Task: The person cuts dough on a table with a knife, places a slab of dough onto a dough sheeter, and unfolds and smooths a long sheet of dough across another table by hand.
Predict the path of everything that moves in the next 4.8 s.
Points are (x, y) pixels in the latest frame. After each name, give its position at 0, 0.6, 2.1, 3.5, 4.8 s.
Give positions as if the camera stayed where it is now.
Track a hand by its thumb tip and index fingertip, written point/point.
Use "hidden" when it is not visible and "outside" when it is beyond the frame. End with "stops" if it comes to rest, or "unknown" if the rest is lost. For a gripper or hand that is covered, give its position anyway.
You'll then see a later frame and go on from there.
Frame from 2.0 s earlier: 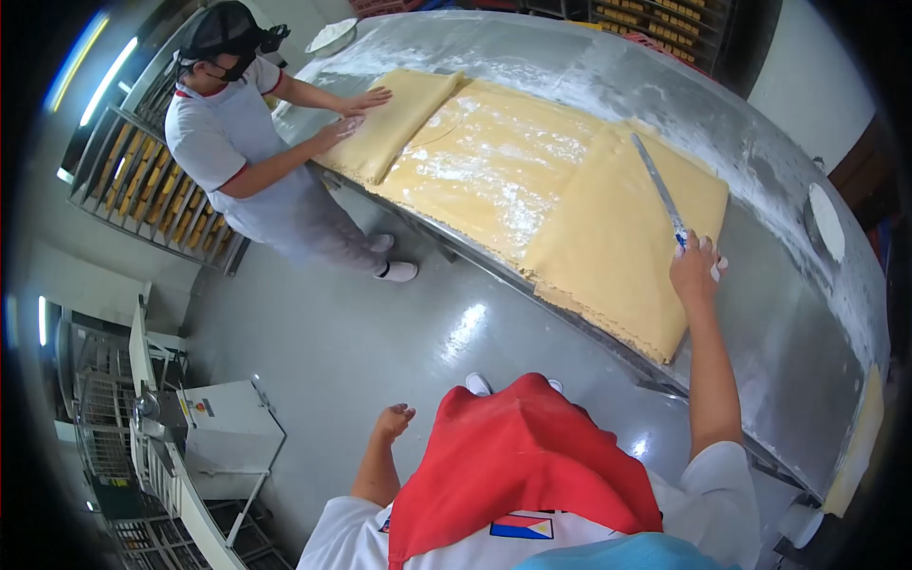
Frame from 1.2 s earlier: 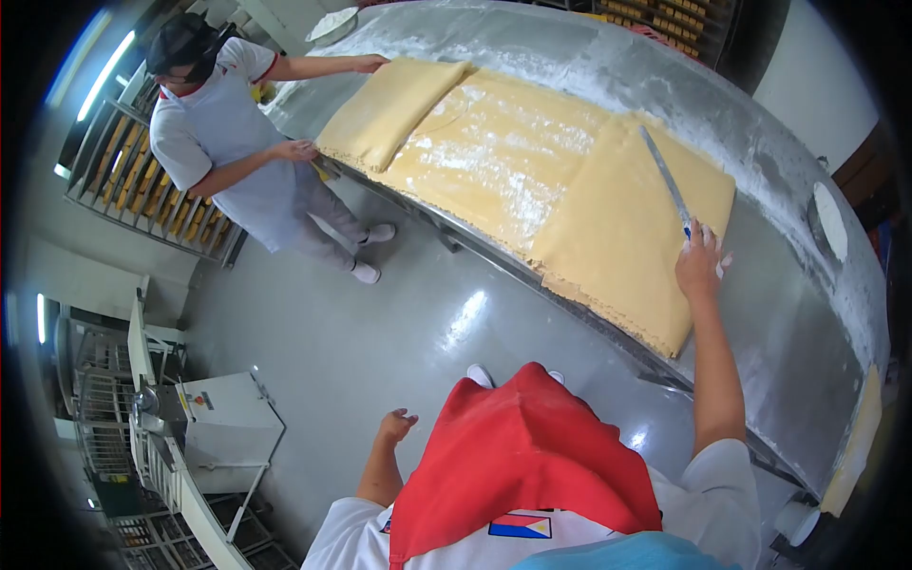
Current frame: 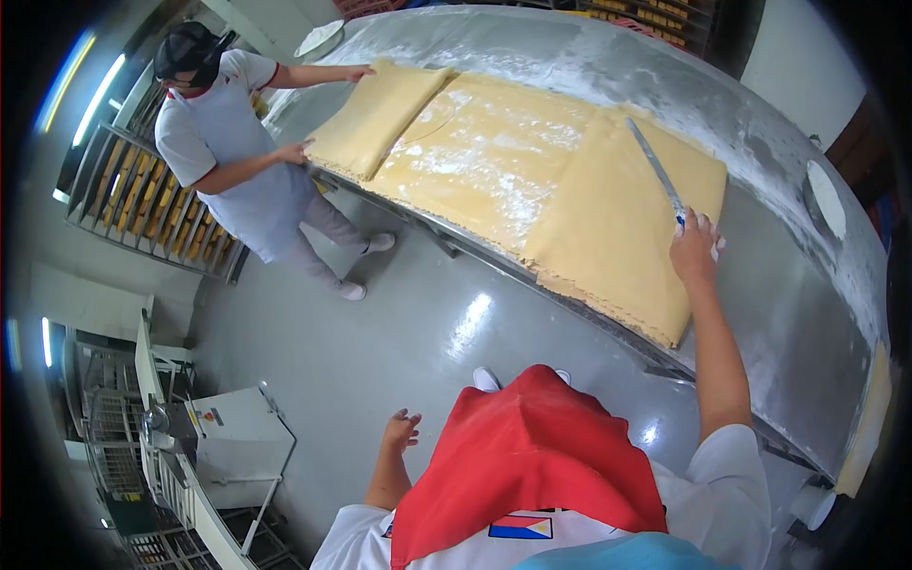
left hand: (420, 416)/(404, 412) (419, 417)/(400, 411) (446, 386)/(430, 364) (417, 391)/(395, 377) (423, 388)/(404, 376)

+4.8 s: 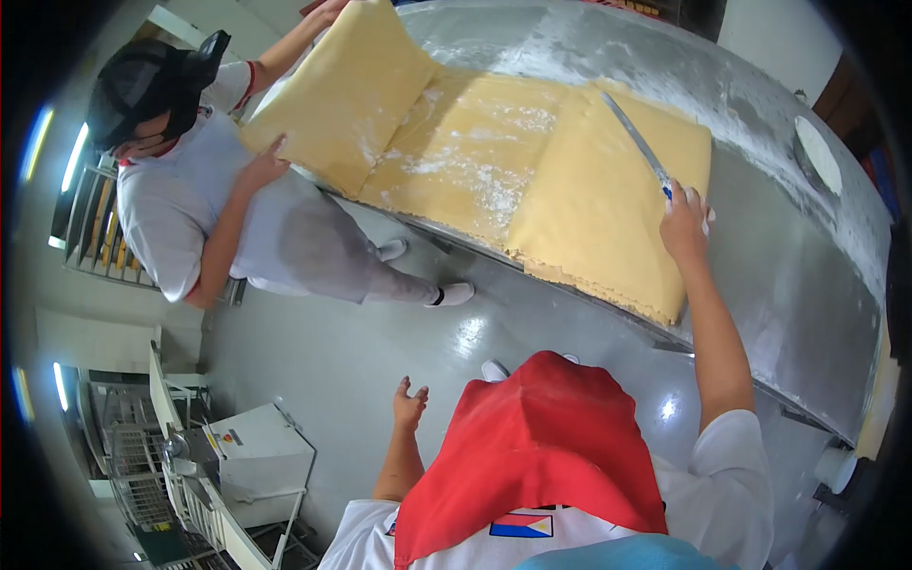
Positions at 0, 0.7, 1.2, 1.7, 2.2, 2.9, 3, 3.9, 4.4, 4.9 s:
long knife with blue handle: (641, 147) (642, 147) (653, 159) (733, 244) (599, 111) (593, 132) (578, 133) (517, 80) (496, 116) (433, 247)
left hand: (426, 388)/(407, 378) (451, 378)/(435, 358) (538, 201)/(535, 180) (606, 175)/(590, 136) (561, 98)/(561, 80) (507, 164)/(510, 129) (501, 175)/(504, 132) (534, 114)/(550, 96) (542, 107)/(555, 98) (496, 210)/(514, 192)
right hand: (671, 207)/(676, 183) (672, 206)/(677, 183) (682, 220)/(691, 191) (724, 273)/(738, 253) (620, 201)/(636, 188) (597, 196)/(621, 184) (585, 195)/(610, 182) (535, 132)/(559, 117) (521, 175)/(543, 146) (464, 312)/(493, 279)

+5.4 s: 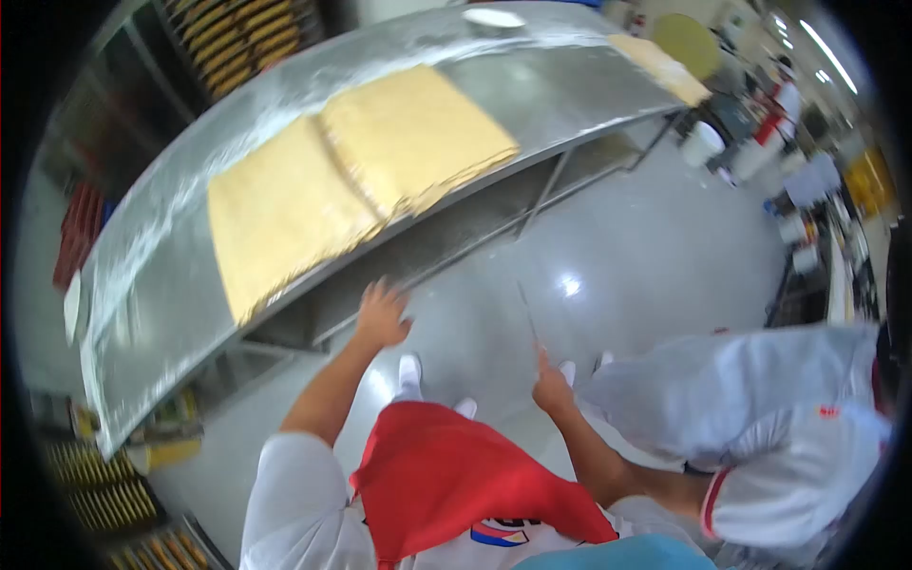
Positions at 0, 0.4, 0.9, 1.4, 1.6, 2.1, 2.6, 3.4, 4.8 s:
long knife with blue handle: (533, 331) (595, 218) (605, 84) (583, 30) stops
left hand: (409, 321)/(408, 293) (381, 179)/(372, 153) (416, 129)/(396, 115) (455, 138)/(425, 137) (443, 148)/(415, 149) (455, 137)/(430, 135) (458, 174)/(429, 174) (282, 211)/(262, 203) (290, 134)/(278, 131)
right hand: (542, 381)/(542, 344) (585, 237)/(597, 206) (602, 111)/(603, 116) (572, 45)/(574, 47) (582, 45)/(584, 44) (555, 35)/(552, 31) (423, 85)/(406, 67) (304, 147)/(294, 128) (319, 229)/(338, 227)

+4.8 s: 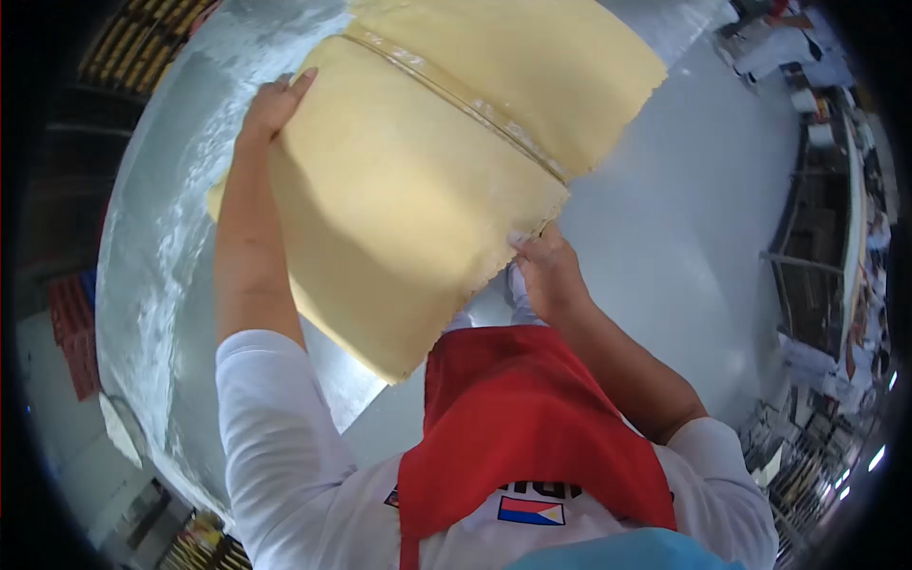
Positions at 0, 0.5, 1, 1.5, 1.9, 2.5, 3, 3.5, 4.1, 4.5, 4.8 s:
folded yellow dough slab: (392, 199) (390, 195) (376, 194) (240, 179) (127, 176) (179, 143) stops
folded yellow dough slab: (527, 68) (527, 68) (527, 68) (527, 68) (527, 68) (527, 68) (501, 50) (509, 49) (503, 45) (510, 15) outside
left hand: (317, 73)/(281, 77) (322, 66)/(317, 78) (306, 98)/(320, 74) (140, 174)/(137, 152) (42, 248)/(40, 258) (349, 195)/(356, 189) (532, 101)/(510, 137) (566, 77)/(550, 118) (565, 94)/(526, 107) (582, 53)/(545, 58) (641, 28)/(582, 10)
right hand: (517, 237)/(516, 212) (515, 207)/(505, 197) (480, 220)/(494, 192) (225, 174)/(225, 117) unknown

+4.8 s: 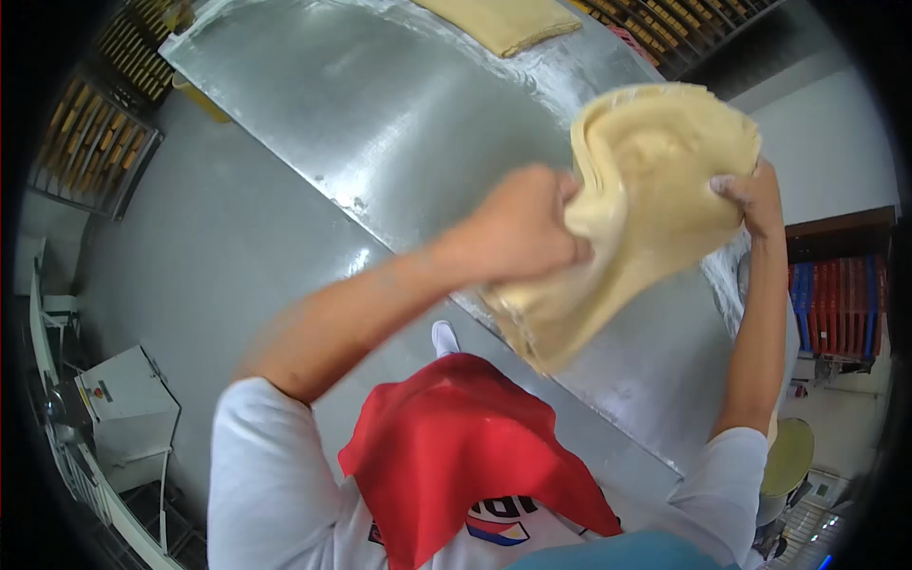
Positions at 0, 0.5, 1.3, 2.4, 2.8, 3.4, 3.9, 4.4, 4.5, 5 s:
folded yellow dough slab: (502, 20) (502, 20) (502, 20) (502, 20) (502, 20) (486, 12) (486, 1) (361, 41) (356, 57) (373, 83)
folded yellow dough slab: (634, 207) (297, 61) (202, 24) outside stops
left hand: (583, 253)/(582, 214) (175, 69)/(195, 33) (145, 34)/(154, 24) outside outside outside outside (291, 21)/(301, 15) (289, 24)/(295, 20) (368, 4)/(369, 16)
right hand: (720, 184)/(714, 152) outside outside outside (476, 29)/(483, 46) (523, 15)/(527, 23) (527, 6)/(540, 14) (386, 87)/(402, 93) (399, 131)/(416, 139) (461, 71)/(464, 89)

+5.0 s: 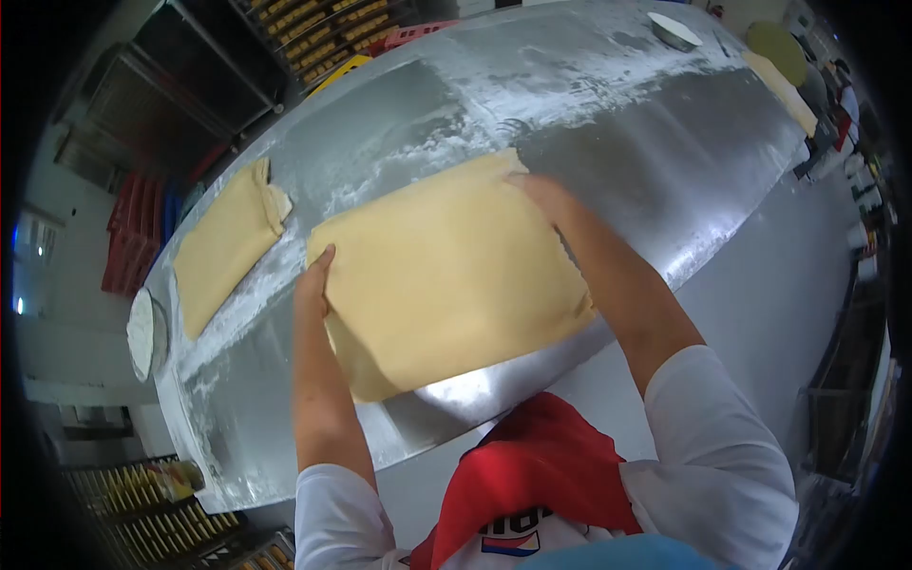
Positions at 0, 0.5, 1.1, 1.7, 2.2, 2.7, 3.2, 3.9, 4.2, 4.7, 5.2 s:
folded yellow dough slab: (445, 278) (440, 279) (597, 399) outside outside stops
left hand: (336, 247)/(341, 254) (344, 256)/(335, 244) (452, 528)/(416, 476) outside unknown
right hand: (508, 177)/(511, 186) (501, 195)/(501, 178) (705, 510)/(736, 475) outside unknown

